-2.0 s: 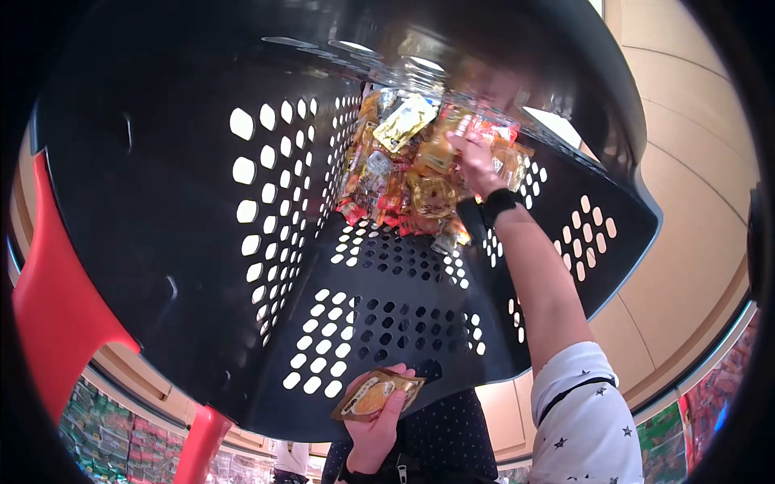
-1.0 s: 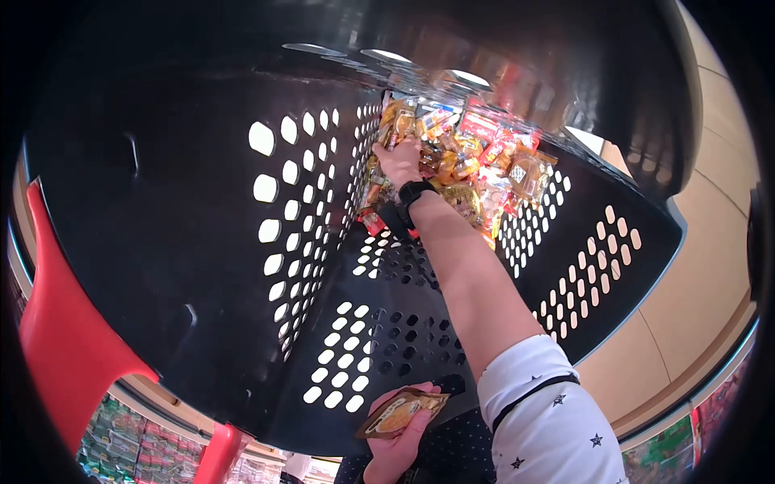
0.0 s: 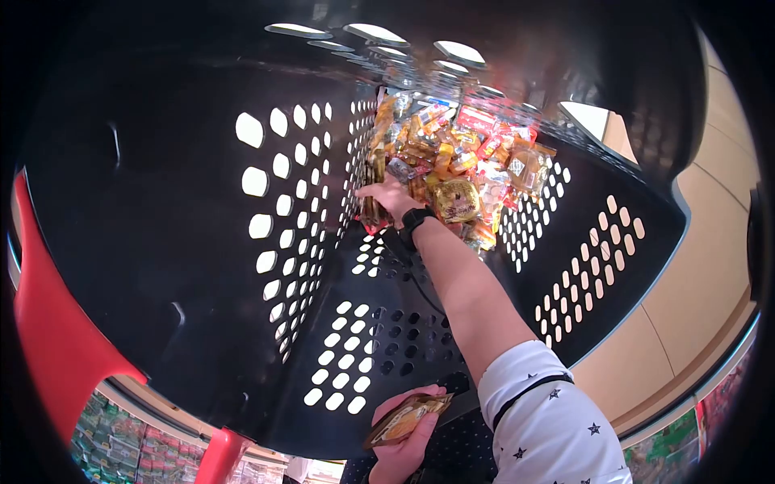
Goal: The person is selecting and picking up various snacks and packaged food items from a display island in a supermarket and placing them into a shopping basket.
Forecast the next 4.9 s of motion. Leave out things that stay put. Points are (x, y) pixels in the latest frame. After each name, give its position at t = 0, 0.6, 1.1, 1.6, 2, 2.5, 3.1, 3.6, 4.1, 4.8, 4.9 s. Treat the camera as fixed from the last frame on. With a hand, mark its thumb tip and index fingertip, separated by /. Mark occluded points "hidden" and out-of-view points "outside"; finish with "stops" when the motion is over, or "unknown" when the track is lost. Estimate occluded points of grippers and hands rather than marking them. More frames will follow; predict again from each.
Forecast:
black shopping basket with red handle: (381, 248) (381, 248) (381, 248) (381, 248) (381, 248) (354, 216) (368, 227) (577, 180) hidden hidden hidden
brown-gold snack pouch with orange picture: (408, 419) (397, 435) outside hidden hidden hidden hidden hidden hidden hidden hidden
bunch of gold foil snack packets: (374, 200) (408, 222) outside hidden hidden hidden hidden hidden hidden hidden hidden
left hand: (429, 415)/(425, 397) (421, 432)/(407, 408) outside unknown
right hand: (361, 195)/(382, 175) (405, 224)/(399, 214) outside unknown

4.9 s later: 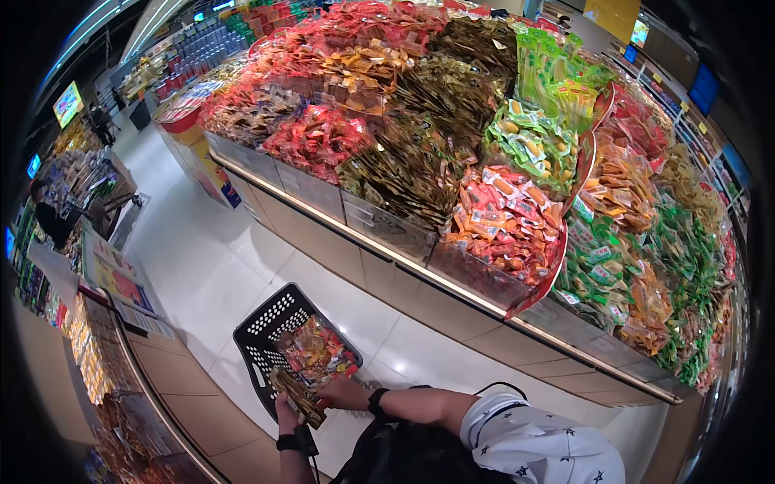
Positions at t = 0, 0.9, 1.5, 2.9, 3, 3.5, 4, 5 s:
black shopping basket with red handle: (294, 348) (262, 260) (258, 229) (256, 211) stops
bunch of gold foil snack packets: (298, 397) (229, 289) (228, 259) (316, 166) (316, 166) (313, 163) (305, 176) (303, 171)
left hand: (283, 393)/(294, 382) (217, 282)/(231, 279) (222, 247)/(234, 246) (314, 163)/(323, 163) (314, 163)/(324, 162) (316, 167)/(325, 165) (307, 174)/(314, 172) (306, 168)/(314, 164)
right hand: (325, 404)/(327, 397) (259, 305)/(257, 304) (254, 274)/(246, 266) (425, 117)/(427, 115) (428, 120)/(428, 119) (311, 167)/(332, 155) (395, 122)/(397, 119) (340, 166)/(345, 156)

